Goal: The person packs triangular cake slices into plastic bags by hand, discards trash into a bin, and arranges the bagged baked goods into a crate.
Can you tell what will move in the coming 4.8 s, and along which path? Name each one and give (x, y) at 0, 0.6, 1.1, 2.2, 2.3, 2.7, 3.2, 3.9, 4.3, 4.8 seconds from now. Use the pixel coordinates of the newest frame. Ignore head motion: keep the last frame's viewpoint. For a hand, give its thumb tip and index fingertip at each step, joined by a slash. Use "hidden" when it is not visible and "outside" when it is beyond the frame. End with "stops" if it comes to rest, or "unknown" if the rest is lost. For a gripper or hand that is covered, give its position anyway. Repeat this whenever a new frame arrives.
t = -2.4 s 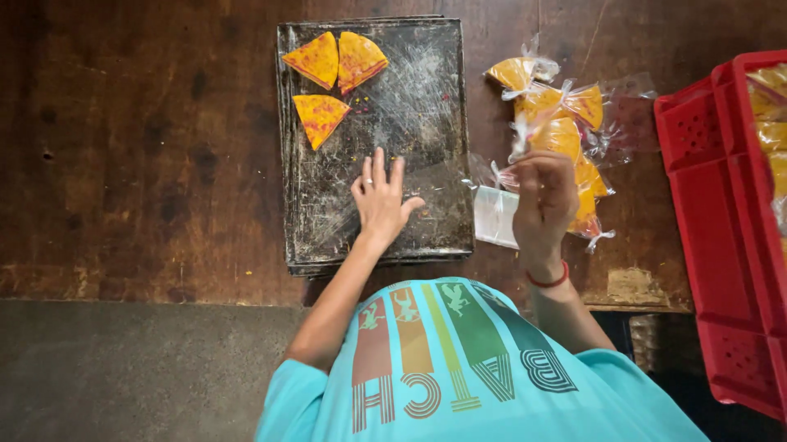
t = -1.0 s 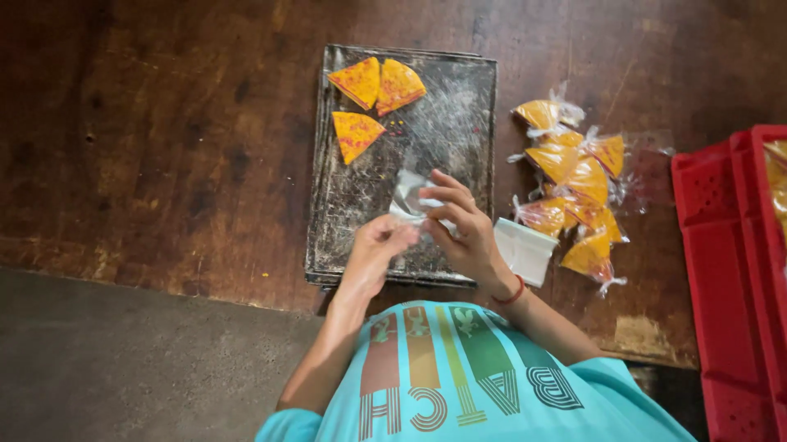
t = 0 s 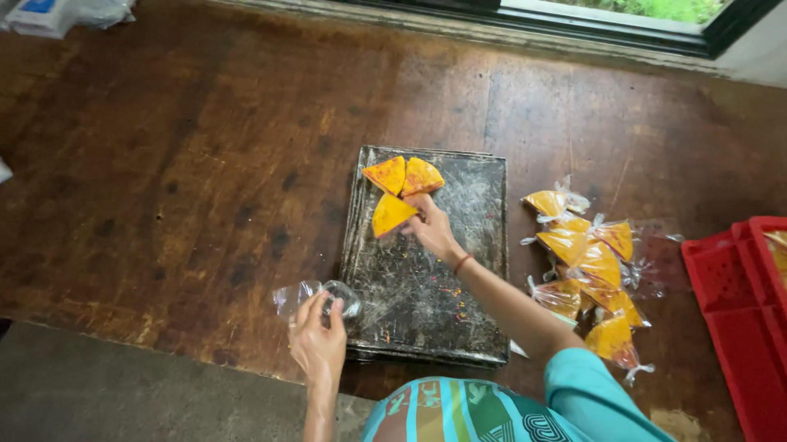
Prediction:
triangular yellow cake slice: (392, 215) (374, 265) (400, 286) (403, 304) (402, 292) (419, 317) (419, 326) (421, 262) (447, 339) (427, 330)
clear plastic bag: (317, 300) (373, 292) (397, 305) (403, 308) (403, 295) (419, 303) (423, 312) (422, 266) (446, 333) (428, 324)
left hand: (333, 302)/(323, 290) (368, 290)/(359, 266) (395, 297)/(378, 260) (402, 308)/(390, 269) (404, 308)/(388, 269) (407, 309)/(398, 274) (412, 290)/(411, 286) (414, 289)/(419, 287) (436, 309)/(434, 304) (426, 302)/(432, 303)
right hand: (411, 217)/(407, 201) (397, 279)/(395, 262) (416, 314)/(418, 302) (419, 315)/(401, 294) (416, 321)/(408, 303) (446, 310)/(444, 306) (460, 286)/(463, 291) (441, 319)/(430, 315) (443, 300)/(438, 302) (430, 312)/(430, 298)

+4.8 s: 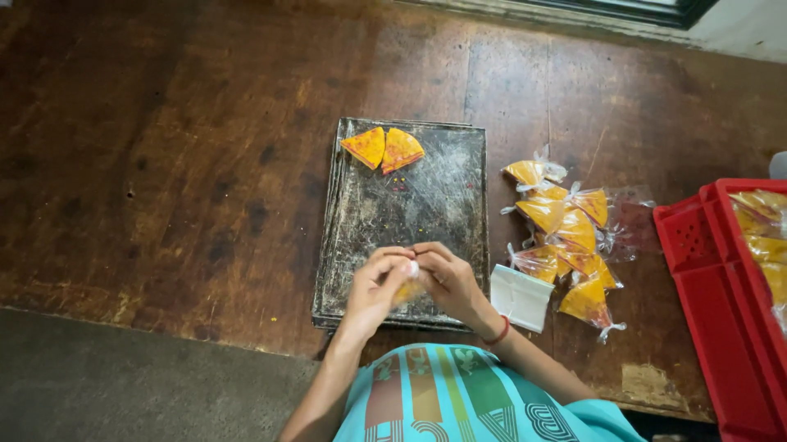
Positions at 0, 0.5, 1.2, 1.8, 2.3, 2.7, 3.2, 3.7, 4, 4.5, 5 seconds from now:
triangular yellow cake slice: (408, 290) (414, 291) (557, 157) stops
triangular yellow cake slice: (401, 149) (401, 149) (401, 149) (401, 149) (401, 149) (401, 149) (401, 149) (401, 149) (396, 138) (396, 191) (401, 257)
clear plastic bag: (409, 285) (414, 285) (554, 151) stops
clear plastic bag: hidden hidden (501, 284) (507, 251) (444, 215) (423, 247) (427, 254) (391, 243) (387, 252) (386, 243) (408, 266)
left hand: (408, 263)/(414, 264) (400, 261)/(398, 262) (398, 267)/(398, 260) (404, 276)/(406, 264) (440, 232)/(437, 214) (411, 240)/(414, 238) (418, 255)/(417, 258) (384, 255)/(378, 254) (365, 264)/(374, 255) (370, 253)/(362, 228) (407, 271)/(401, 228)
right hand: (412, 273)/(412, 259) (435, 282)/(439, 280) (504, 290)/(512, 277) (542, 237)/(537, 242) (461, 217)/(470, 221) (441, 233)/(449, 234) (435, 245)/(445, 238) (402, 209)/(402, 204) (397, 147)/(415, 137) (412, 192)/(417, 171) (416, 274)/(404, 240)

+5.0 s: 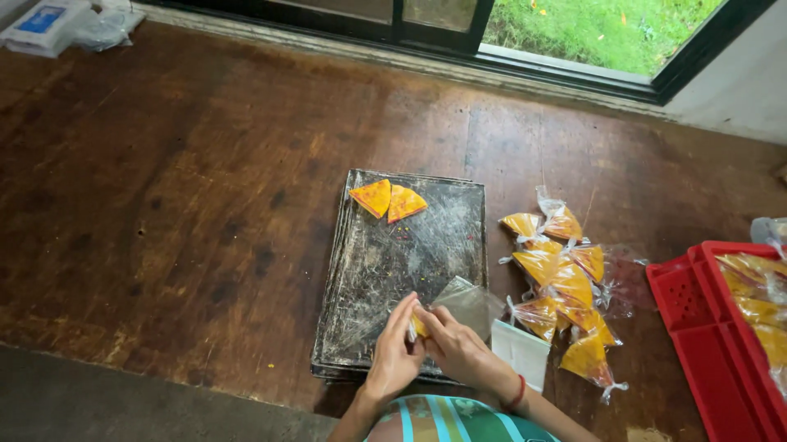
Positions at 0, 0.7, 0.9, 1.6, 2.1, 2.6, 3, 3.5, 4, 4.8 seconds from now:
triangular yellow cake slice: (419, 324) (417, 331) (416, 354) (408, 303) (437, 350) (418, 349) (440, 336) (590, 271) stops
clear plastic bag: (416, 331) (420, 326) (418, 342) (411, 310) (439, 346) (421, 344) (441, 332) (588, 269) stops
clear plastic bag: (467, 304) (467, 304) (467, 304) (467, 304) (467, 304) (467, 304) (467, 304) (467, 304) (480, 343) (466, 341)
left hand: (418, 338)/(414, 293) (408, 337)/(406, 304) (402, 313)/(403, 308) (401, 307)/(406, 315) (418, 325)/(422, 315) (419, 318)/(422, 316) (410, 324)/(409, 322) (397, 319)/(398, 314) (459, 343)/(466, 303) (430, 326)/(431, 320)
right hand: (429, 341)/(418, 305) (436, 345)/(445, 344) (442, 316)/(448, 321) (431, 337)/(424, 333) (432, 311)/(429, 314) (427, 321)/(425, 313) (451, 346)/(448, 344) (480, 297)/(487, 284) (472, 342)/(465, 333) (460, 328)/(472, 334)

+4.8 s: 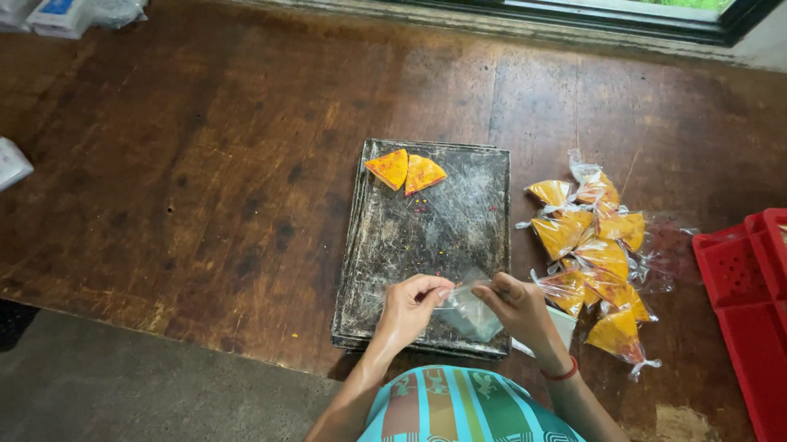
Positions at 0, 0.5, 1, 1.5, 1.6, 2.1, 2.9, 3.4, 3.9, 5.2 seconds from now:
triangular yellow cake slice: (423, 173) (423, 173) (423, 173) (423, 173) (423, 173) (423, 173) (423, 173) (423, 173) (423, 173) (412, 279)
clear plastic bag: (467, 307) (465, 304) (476, 276) (462, 293) (453, 307) (430, 280) (430, 305) (431, 311) (421, 303) (411, 309)
clear plastic bag: hidden hidden hidden hidden hidden (468, 264) (448, 279) (423, 298) stops
left hand: (446, 292)/(448, 286) (446, 295)/(448, 290) (449, 326)/(457, 316) (447, 278)/(452, 270) (446, 276)/(447, 269) (403, 267)/(406, 260) (434, 288)/(435, 282) (431, 286)/(429, 285) (422, 309)/(419, 299) (403, 301)/(404, 280)
right hand: (478, 293)/(490, 299) (485, 286)/(492, 288) (517, 253)/(507, 258) (480, 274)/(479, 277) (485, 270)/(482, 274) (507, 246)/(506, 251) (438, 293)/(444, 280) (435, 302)/(438, 289) (437, 288)/(439, 285) (421, 274)/(424, 259)

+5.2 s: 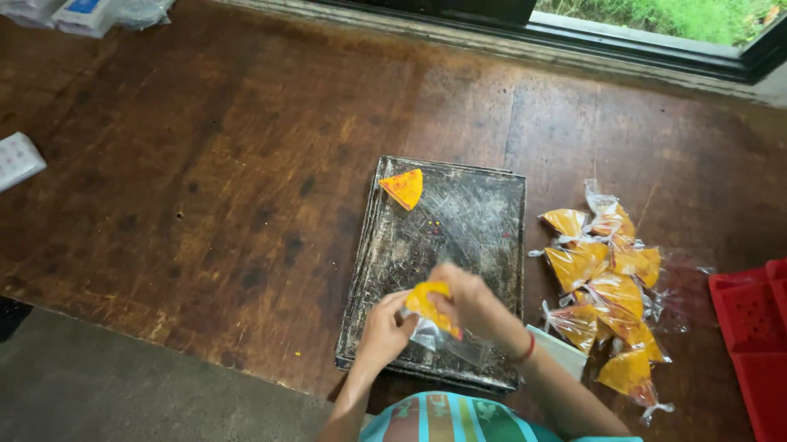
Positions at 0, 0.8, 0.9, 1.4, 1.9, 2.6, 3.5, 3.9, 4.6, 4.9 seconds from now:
triangular yellow cake slice: (432, 304) (426, 312) (425, 315) (427, 315) (439, 275) (440, 328) (454, 343) (452, 302) (466, 273) (435, 260)
clear plastic bag: (425, 331) (413, 320) (416, 314) (432, 312) (436, 276) (437, 311) (451, 332) (453, 300) (463, 269) (433, 262)
left hand: (413, 319)/(414, 297) (427, 320)/(423, 275) (426, 326)/(427, 281) (427, 324)/(424, 286) (430, 324)/(428, 315) (419, 302)/(421, 271) (443, 321)/(447, 287) (453, 291)/(451, 283) (446, 296)/(451, 295) (424, 287)/(430, 294)
right hand: (433, 294)/(437, 278) (434, 320)/(433, 289) (439, 331)/(431, 301) (453, 332)/(467, 330) (483, 320)/(475, 323) (461, 299)/(457, 298) (463, 304)/(460, 309) (466, 289)/(462, 288) (501, 301)/(496, 301) (452, 308)/(447, 300)

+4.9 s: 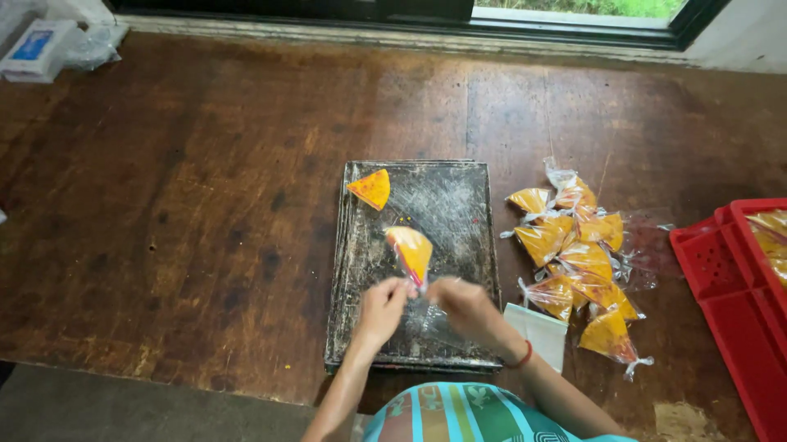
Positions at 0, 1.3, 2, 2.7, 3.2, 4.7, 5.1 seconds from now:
triangular yellow cake slice: (411, 254) (432, 299) (567, 239) stops
triangular yellow cake slice: (371, 188) (371, 188) (371, 188) (371, 188) (371, 188) (364, 188) (405, 226)
clear plastic bag: (411, 258) (431, 300) (564, 238) stops
clear plastic bag: (438, 320) (438, 320) (466, 285) (455, 289) (459, 276) (366, 279) (374, 290)
left hand: (407, 284)/(414, 289) (421, 284)/(416, 288) (427, 291)/(425, 285) (421, 292)/(424, 286) (428, 288)/(429, 286) (364, 308)/(369, 295) (372, 309)/(375, 297)
right hand: (436, 300)/(430, 293) (440, 299)/(442, 295) (503, 283)/(504, 276) (459, 275)/(456, 285) (449, 276)/(456, 249) (365, 217)/(355, 179) (400, 247)/(409, 210)

